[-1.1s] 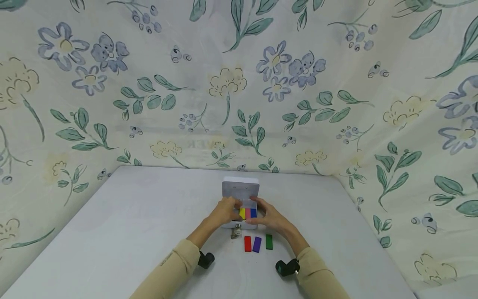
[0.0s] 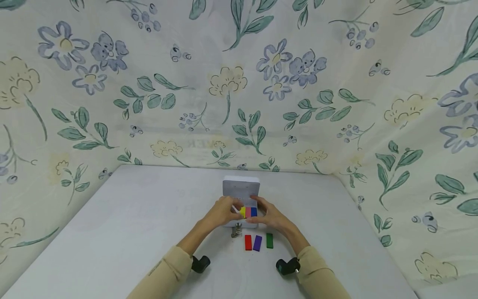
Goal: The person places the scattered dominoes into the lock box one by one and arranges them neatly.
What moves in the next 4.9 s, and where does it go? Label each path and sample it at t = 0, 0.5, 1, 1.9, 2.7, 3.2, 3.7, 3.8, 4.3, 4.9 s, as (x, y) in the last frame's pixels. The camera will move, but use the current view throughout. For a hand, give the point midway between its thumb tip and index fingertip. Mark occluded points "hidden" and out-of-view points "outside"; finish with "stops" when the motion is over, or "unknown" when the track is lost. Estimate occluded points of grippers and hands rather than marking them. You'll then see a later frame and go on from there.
red domino: (248, 243) (248, 243) (248, 243) (248, 243) (248, 243) (248, 241) (249, 240) (249, 240) (247, 235) (241, 219)
left hand: (238, 213) (239, 218) (238, 229) (242, 243) (243, 245) (244, 244) (244, 243) (244, 243) (242, 237) (236, 222)

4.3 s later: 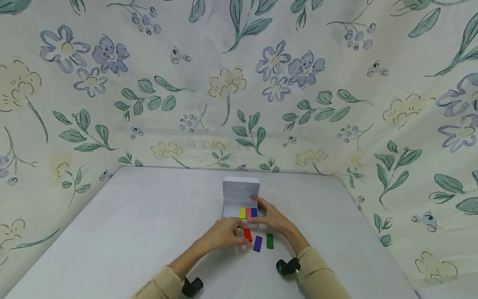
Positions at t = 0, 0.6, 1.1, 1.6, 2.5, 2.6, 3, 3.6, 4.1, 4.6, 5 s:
red domino: (247, 235) (241, 220) (235, 213) stops
left hand: (243, 237) (236, 223) (229, 216) stops

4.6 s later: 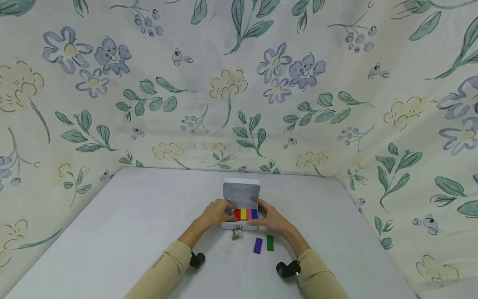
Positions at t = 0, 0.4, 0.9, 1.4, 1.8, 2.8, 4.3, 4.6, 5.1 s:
purple domino: (258, 245) (258, 245) (258, 245) (258, 245) (258, 245) (258, 245) (257, 248) (256, 245) (250, 235)
left hand: (232, 216) (232, 215) (230, 215) (233, 222) (243, 234) (251, 244) (254, 250) (254, 247) (246, 237)

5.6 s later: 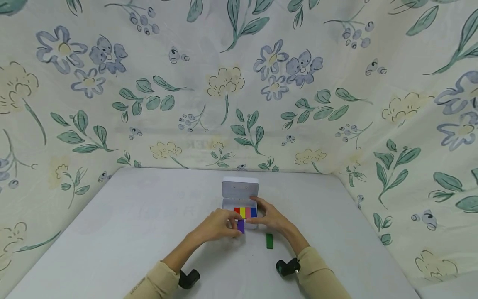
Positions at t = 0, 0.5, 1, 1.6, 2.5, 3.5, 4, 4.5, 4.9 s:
purple domino: (240, 225) (232, 217) (230, 212) stops
left hand: (237, 228) (228, 220) (226, 214) (226, 212) (226, 214) (227, 214) (227, 213) (227, 209) (227, 207)

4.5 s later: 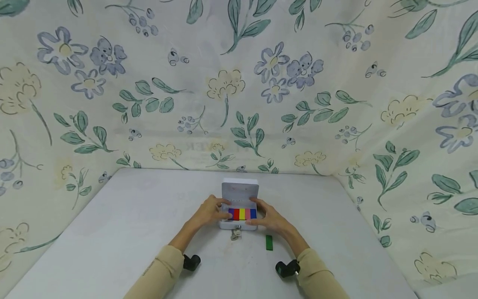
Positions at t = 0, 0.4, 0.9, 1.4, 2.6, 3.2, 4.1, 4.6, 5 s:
green domino: (269, 243) (269, 243) (269, 243) (269, 243) (269, 243) (269, 243) (269, 242) (269, 241) (264, 230)

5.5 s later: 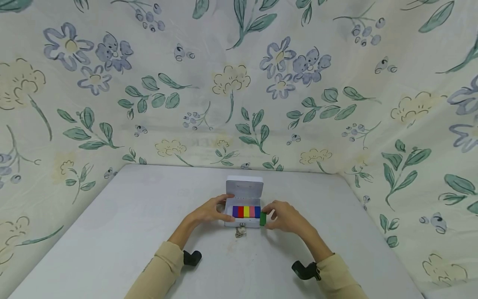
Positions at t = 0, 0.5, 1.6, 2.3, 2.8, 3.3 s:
green domino: (263, 219) (256, 213) (238, 210) (230, 210) stops
right hand: (259, 221) (251, 215) (233, 212) (226, 210) stops

